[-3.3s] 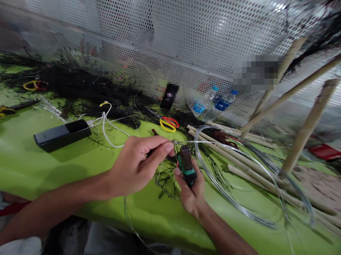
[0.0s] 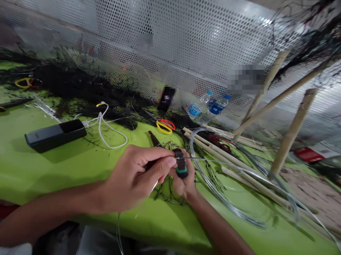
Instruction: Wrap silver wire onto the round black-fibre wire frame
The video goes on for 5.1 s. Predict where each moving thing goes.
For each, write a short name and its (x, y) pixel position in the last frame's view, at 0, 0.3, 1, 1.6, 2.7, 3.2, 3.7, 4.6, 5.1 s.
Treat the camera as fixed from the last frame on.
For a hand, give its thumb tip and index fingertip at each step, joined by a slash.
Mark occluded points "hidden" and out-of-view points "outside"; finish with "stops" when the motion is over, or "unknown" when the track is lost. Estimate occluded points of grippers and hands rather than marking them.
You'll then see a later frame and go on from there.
length of silver wire: (177, 158) (177, 158) (178, 161) (179, 164) (178, 164) (177, 161) (177, 161) (178, 164) (180, 165)
left hand: (174, 160)/(169, 178) (176, 158)/(173, 177) (174, 161)/(167, 181) (179, 164)/(168, 186) (174, 168)/(176, 175) (173, 165)/(177, 168) (172, 164)/(175, 165) (175, 164)/(167, 184) (182, 164)/(177, 181)

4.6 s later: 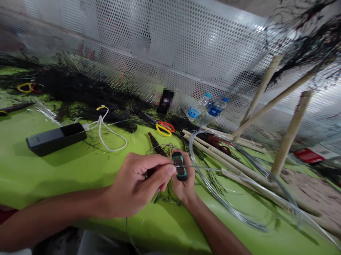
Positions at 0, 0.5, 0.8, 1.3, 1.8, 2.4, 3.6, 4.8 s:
green-handled pliers: (180, 167) (183, 167) (179, 160) (177, 151) (162, 147) (147, 142) stops
length of silver wire: (177, 166) (179, 167) (174, 156) (168, 148) (163, 144) (166, 159) (165, 171) (165, 171)
left hand: (174, 167)/(166, 187) (181, 166)/(176, 183) (175, 155)/(173, 170) (167, 144)/(174, 155) (163, 139)/(167, 152) (164, 159)/(164, 165) (163, 171)/(162, 173) (163, 170)/(162, 170)
right hand: (172, 165)/(173, 152) (173, 167)/(176, 153) (173, 164)/(172, 149) (181, 156)/(176, 142) (151, 139)/(155, 136) (171, 170)/(167, 161) (169, 173)/(175, 183) (168, 172)/(173, 183)

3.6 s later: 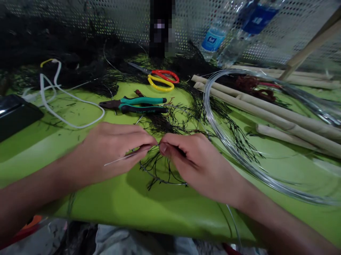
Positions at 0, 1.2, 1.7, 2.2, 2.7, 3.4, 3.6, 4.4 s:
length of silver wire: (159, 145) (158, 145) (157, 148) (157, 152) (156, 156) (161, 155) stops
left hand: (153, 147)/(155, 148) (154, 145)/(153, 145) (154, 148)/(152, 147) (156, 151)/(154, 155) (152, 154)/(159, 159) (145, 161)/(162, 158) (145, 163)/(161, 158) (152, 158)/(165, 146)
right hand: (166, 147)/(176, 162) (164, 146)/(173, 161) (165, 151)/(172, 167) (157, 153)/(163, 173) (156, 157)/(160, 178) (161, 161)/(181, 183) (162, 165)/(180, 188) (163, 161)/(177, 184)

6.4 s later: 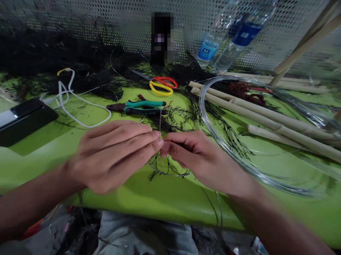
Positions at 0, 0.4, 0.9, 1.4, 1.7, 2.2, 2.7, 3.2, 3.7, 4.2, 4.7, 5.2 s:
length of silver wire: (161, 145) (161, 143) (160, 146) (160, 146) (159, 146) (161, 144) (160, 142) (160, 139) (160, 139) (153, 137) (159, 132) (155, 139)
right hand: (165, 145)/(166, 161) (161, 145)/(169, 163) (160, 148)/(172, 167) (160, 146)/(171, 166) (160, 150)/(169, 165) (166, 149)/(169, 158) (166, 143)/(171, 154) (169, 139)/(173, 152) (168, 143)/(172, 153) (158, 138)/(168, 153) (163, 140)/(166, 148) (164, 142)/(165, 154)

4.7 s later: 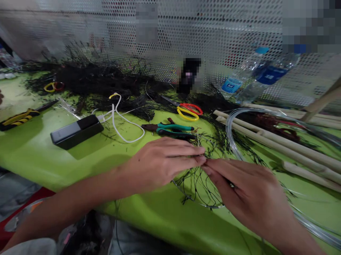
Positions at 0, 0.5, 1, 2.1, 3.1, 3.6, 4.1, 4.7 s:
length of silver wire: (202, 162) (198, 168) (196, 172) (194, 172) (194, 170) (197, 174) (196, 165) (192, 178)
left hand: (194, 164)/(205, 160) (196, 171)/(204, 159) (190, 167)/(187, 167) (192, 172)/(191, 173) (184, 167)/(194, 168) (185, 170)/(189, 172) (186, 177)/(188, 175) (186, 178)/(188, 180)
right hand: (205, 169)/(207, 177) (207, 172)/(206, 183) (195, 168)/(213, 186) (196, 173)/(207, 191) (198, 172)/(216, 192) (198, 174)/(205, 190) (202, 166)/(206, 180) (203, 183)/(205, 197)

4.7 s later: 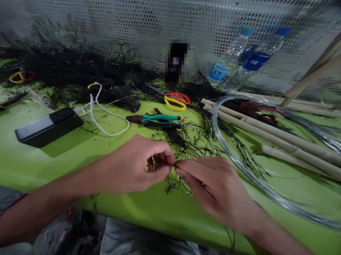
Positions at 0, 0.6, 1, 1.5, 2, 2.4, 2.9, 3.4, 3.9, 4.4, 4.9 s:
length of silver wire: (174, 166) (171, 171) (173, 168) (177, 168) (179, 170) (181, 171) (179, 169) (175, 165) (176, 166) (174, 171) (177, 162)
left hand: (167, 167)/(170, 168) (166, 168)/(169, 169) (176, 171)/(171, 169) (178, 167)/(173, 167) (181, 167)/(176, 172) (180, 167)/(176, 183) (181, 179)/(173, 181) (166, 151)/(178, 148) (168, 165)/(167, 168) (176, 178)/(171, 174) (171, 163)/(174, 164)
right hand: (185, 170)/(186, 183) (178, 170)/(183, 184) (180, 170)/(192, 183) (181, 171)/(192, 183) (183, 174)/(189, 187) (184, 175)/(188, 187) (184, 172)/(186, 185) (182, 168)/(189, 182) (177, 167)/(193, 184) (180, 175)/(192, 190) (179, 165)/(190, 181)

